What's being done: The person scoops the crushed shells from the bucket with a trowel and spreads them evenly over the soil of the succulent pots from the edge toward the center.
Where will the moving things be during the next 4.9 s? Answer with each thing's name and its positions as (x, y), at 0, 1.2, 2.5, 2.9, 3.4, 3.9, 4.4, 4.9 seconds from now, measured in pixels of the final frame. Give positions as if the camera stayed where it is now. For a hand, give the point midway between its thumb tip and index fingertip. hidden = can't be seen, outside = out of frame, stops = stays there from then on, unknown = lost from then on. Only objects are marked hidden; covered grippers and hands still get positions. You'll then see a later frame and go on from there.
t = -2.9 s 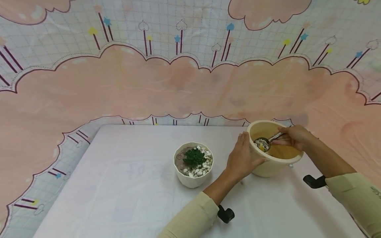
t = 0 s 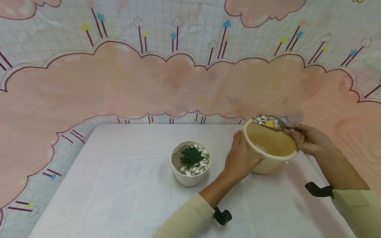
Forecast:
left hand: (248, 141) (175, 146) (182, 160) stops

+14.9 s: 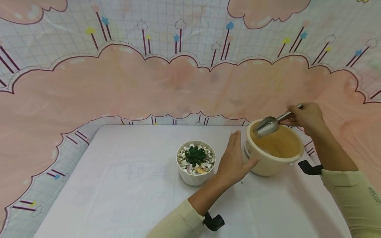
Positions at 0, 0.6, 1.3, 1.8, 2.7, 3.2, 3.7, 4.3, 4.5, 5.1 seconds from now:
metal trowel scoop: (271, 124) (266, 134) (262, 137) (263, 138) (269, 133) (272, 131) (280, 127) (279, 124) (273, 122) (239, 120)
right hand: (281, 109) (271, 118) (264, 123) (268, 125) (280, 124) (286, 123) (292, 125) (292, 121) (286, 119) (251, 112)

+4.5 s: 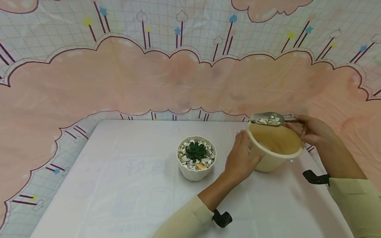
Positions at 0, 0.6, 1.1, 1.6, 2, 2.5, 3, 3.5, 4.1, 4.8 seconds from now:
metal trowel scoop: (274, 119) (241, 117) (222, 126) (220, 130) (219, 130) (217, 129) (222, 129) (225, 129) (212, 127) (215, 127)
left hand: (250, 140) (211, 140) (190, 154) stops
right hand: (288, 116) (253, 109) (233, 115) (231, 118) (229, 118) (227, 116) (233, 116) (236, 116) (222, 113) (226, 113)

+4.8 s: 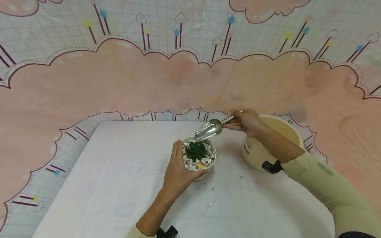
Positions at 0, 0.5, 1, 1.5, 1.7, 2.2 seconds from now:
metal trowel scoop: (214, 127) (229, 125) (275, 113) (270, 136) (266, 140) (266, 142)
right hand: (225, 113) (243, 109) (293, 93) (267, 116) (260, 123) (259, 129)

